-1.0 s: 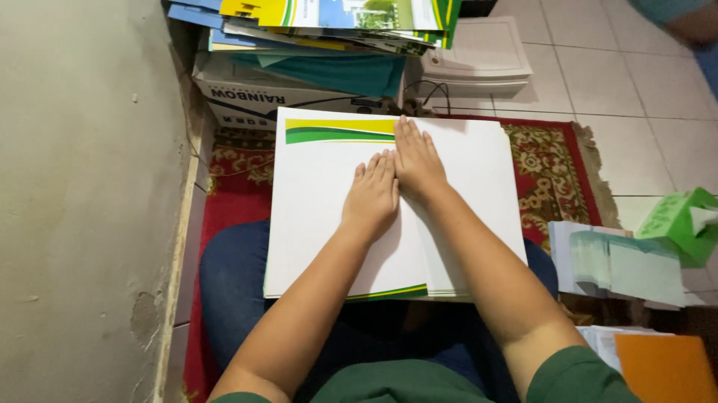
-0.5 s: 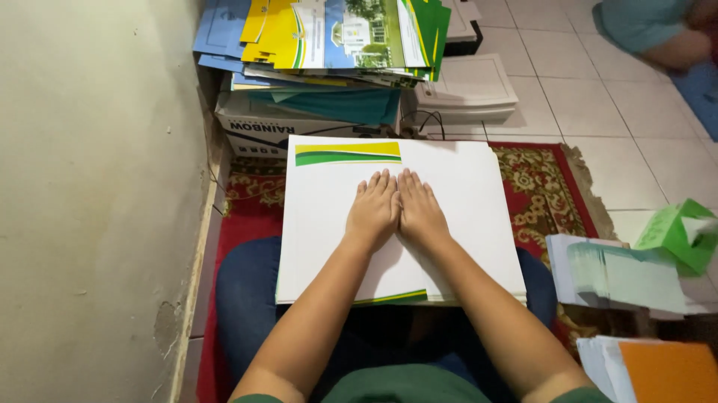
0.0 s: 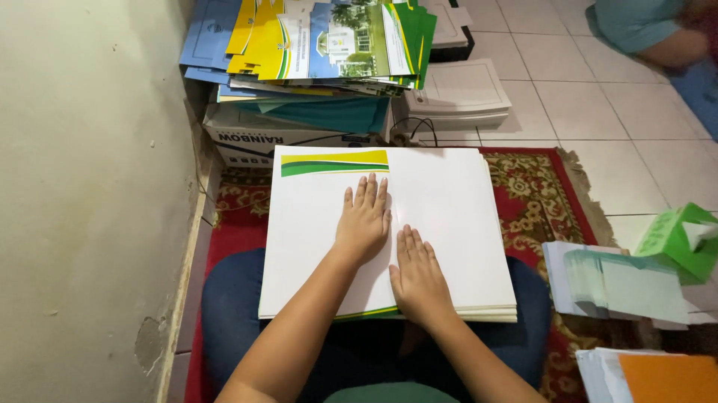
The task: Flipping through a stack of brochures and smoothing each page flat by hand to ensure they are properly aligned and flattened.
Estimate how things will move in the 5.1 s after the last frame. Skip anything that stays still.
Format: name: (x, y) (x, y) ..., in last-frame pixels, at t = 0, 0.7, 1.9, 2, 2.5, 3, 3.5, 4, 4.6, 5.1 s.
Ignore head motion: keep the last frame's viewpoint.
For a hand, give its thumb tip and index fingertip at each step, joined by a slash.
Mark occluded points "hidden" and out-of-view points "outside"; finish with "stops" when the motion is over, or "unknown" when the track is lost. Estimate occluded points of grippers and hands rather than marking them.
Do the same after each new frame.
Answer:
white folder with green and yellow trim and building photo: (331, 233) (330, 232) (408, 3) (382, 29) (344, 41) stops
white folder sheet with green and yellow trim: (443, 213) (443, 213) (443, 213) (443, 213) (443, 213) (443, 213) (387, 229) (400, 232) (394, 226) (372, 225)
left hand: (388, 210)/(384, 181) (388, 203)/(381, 176) (368, 226)/(346, 198) (368, 225)/(345, 197) (402, 257)/(394, 212) (402, 237)/(400, 213) (399, 244)/(396, 219) (397, 242)/(395, 218) (399, 236)/(398, 217) (329, 201)/(351, 192)
right hand: (391, 267)/(400, 234) (393, 267)/(410, 233) (384, 19)/outside (370, 35)/(347, 16) (398, 201)/(354, 197) (471, 250)/(483, 228) (481, 248)/(502, 242) (508, 238)/(509, 214) (476, 241)/(478, 206) (396, 270)/(424, 221)

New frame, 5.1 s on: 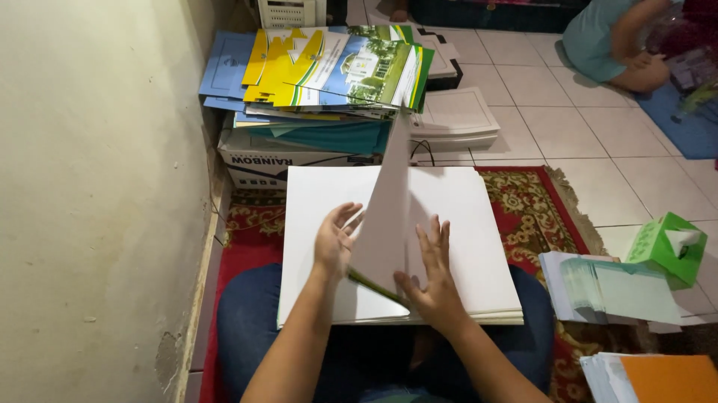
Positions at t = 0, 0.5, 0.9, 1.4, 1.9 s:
white folder sheet with green and yellow trim: (376, 229) (345, 243) (353, 241) (348, 243) (353, 246)
left hand: (333, 211)/(352, 204) (263, 214)/(296, 221) (314, 238)/(313, 224) (302, 244)/(298, 228) (306, 237)/(286, 211)
right hand: (399, 272)/(423, 226) (418, 261)/(411, 246) (426, 253)/(423, 236) (427, 247)/(417, 228) (401, 265)/(408, 236)

